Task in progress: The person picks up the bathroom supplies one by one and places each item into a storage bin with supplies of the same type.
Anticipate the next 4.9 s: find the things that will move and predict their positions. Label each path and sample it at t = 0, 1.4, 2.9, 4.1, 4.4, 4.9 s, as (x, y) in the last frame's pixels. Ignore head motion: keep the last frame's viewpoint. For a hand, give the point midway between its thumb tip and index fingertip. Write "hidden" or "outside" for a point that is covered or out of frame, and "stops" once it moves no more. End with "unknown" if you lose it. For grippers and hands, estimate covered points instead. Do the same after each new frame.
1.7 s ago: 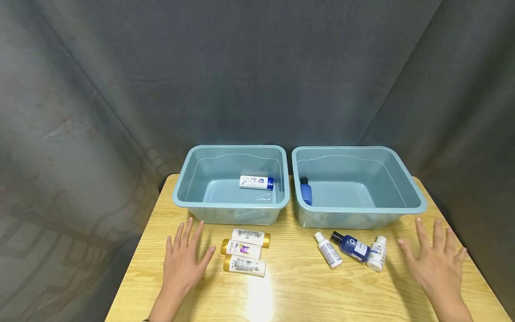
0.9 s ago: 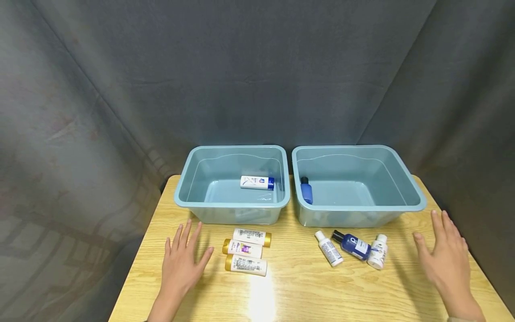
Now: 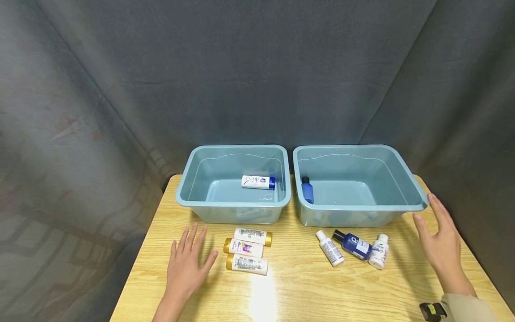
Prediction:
left hand: (212, 242) (221, 246) (283, 251) (332, 265) (338, 259) (339, 253)
right hand: (432, 206) (427, 194) stops

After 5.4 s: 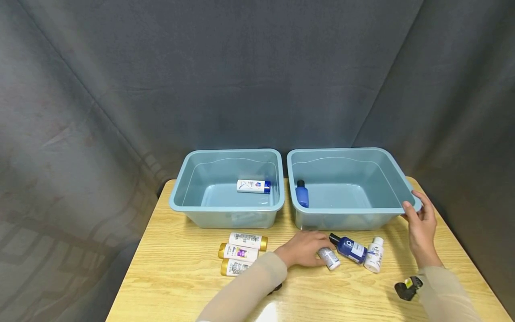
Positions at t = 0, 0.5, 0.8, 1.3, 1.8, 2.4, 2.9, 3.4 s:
small white bottle with lavender label: (327, 256) (327, 261) (327, 263) (326, 261) (329, 256) (335, 245) (337, 224) (340, 204)
left hand: (336, 260) (334, 267) (333, 269) (333, 267) (337, 262) (343, 248) (345, 228) (350, 207)

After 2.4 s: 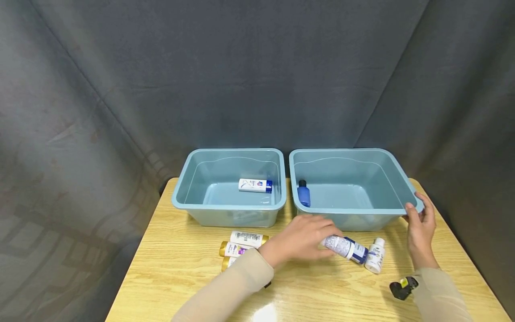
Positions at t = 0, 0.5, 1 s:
small white bottle with lavender label: (336, 245) (338, 224) (341, 204)
left hand: (344, 248) (346, 228) (351, 207)

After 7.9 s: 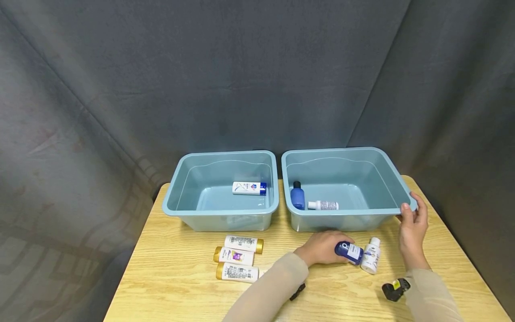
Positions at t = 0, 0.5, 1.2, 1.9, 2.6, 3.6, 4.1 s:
dark blue bottle with black cap and white label: (347, 250) (346, 251) (349, 251) (351, 251) (360, 250) (369, 238) (368, 220)
left hand: (356, 256) (355, 257) (358, 257) (362, 256) (371, 256) (379, 243) (379, 222)

